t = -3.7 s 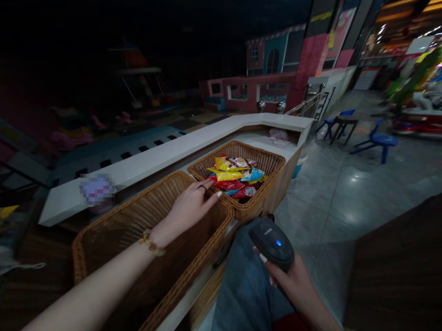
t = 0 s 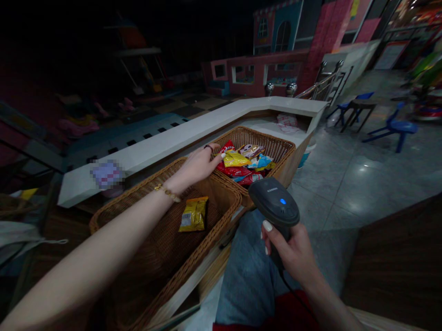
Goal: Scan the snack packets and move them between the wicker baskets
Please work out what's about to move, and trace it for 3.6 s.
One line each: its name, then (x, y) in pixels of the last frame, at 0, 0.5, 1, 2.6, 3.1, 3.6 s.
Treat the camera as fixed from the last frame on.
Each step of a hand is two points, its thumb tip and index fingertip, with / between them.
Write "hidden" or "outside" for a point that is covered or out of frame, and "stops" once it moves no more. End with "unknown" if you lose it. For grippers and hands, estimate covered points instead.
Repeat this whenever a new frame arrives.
black barcode scanner: hidden hidden (256, 201) hidden (274, 202) (260, 202)
yellow snack packet: (235, 159) (230, 158) (222, 162) (193, 226) stops
red snack packet: (235, 172) (235, 172) (235, 172) (235, 172) (236, 165) (222, 170)
left hand: (223, 156)/(221, 148) (225, 161)/(225, 154) (217, 172)/(216, 156) (231, 161)/(230, 152) (238, 176)/(230, 157) (221, 186)/(222, 154)

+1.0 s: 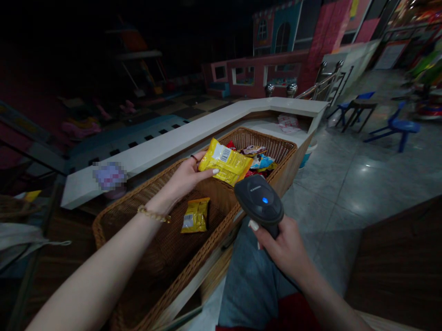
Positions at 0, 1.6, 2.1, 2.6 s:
black barcode scanner: (260, 201) hidden (277, 202) (263, 202)
yellow snack packet: (225, 163) (197, 227) stops
red snack packet: (234, 172) (234, 172) (241, 165) (226, 169)
left hand: (220, 173)/(219, 157) (233, 162)/(232, 152) (241, 176)/(232, 158) (223, 187)/(225, 154)

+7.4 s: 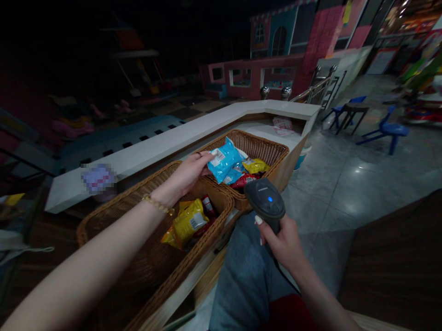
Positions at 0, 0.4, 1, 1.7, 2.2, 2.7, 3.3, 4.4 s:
black barcode scanner: hidden (252, 200) (247, 202) (247, 202) (244, 202) (241, 201) (248, 201) (266, 197)
blue snack packet: (224, 160) (222, 164) (223, 167) (215, 170) (214, 172) (216, 170) (209, 170) (148, 252)
left hand: (217, 154)/(221, 160) (213, 157)/(219, 167) (213, 159)/(222, 162) (201, 154)/(208, 166) (213, 164)/(211, 166) (211, 157)/(214, 169) (204, 153)/(205, 166) (233, 172)/(242, 166)

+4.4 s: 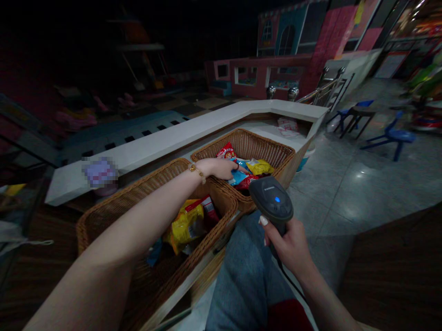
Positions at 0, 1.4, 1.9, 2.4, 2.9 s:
black barcode scanner: (271, 200) (260, 205) (247, 208) (250, 208) (267, 202)
blue snack packet: (239, 175) (214, 174) (212, 173) (211, 173) (188, 213)
left hand: (237, 172)/(247, 166) (208, 156)/(201, 160) (206, 161)/(199, 162) (204, 159)/(198, 158) (201, 163)/(203, 165)
right hand: (261, 218)/(265, 232) (251, 226)/(253, 233) (239, 231)/(245, 243) (242, 230)/(245, 239) (256, 223)/(259, 233)

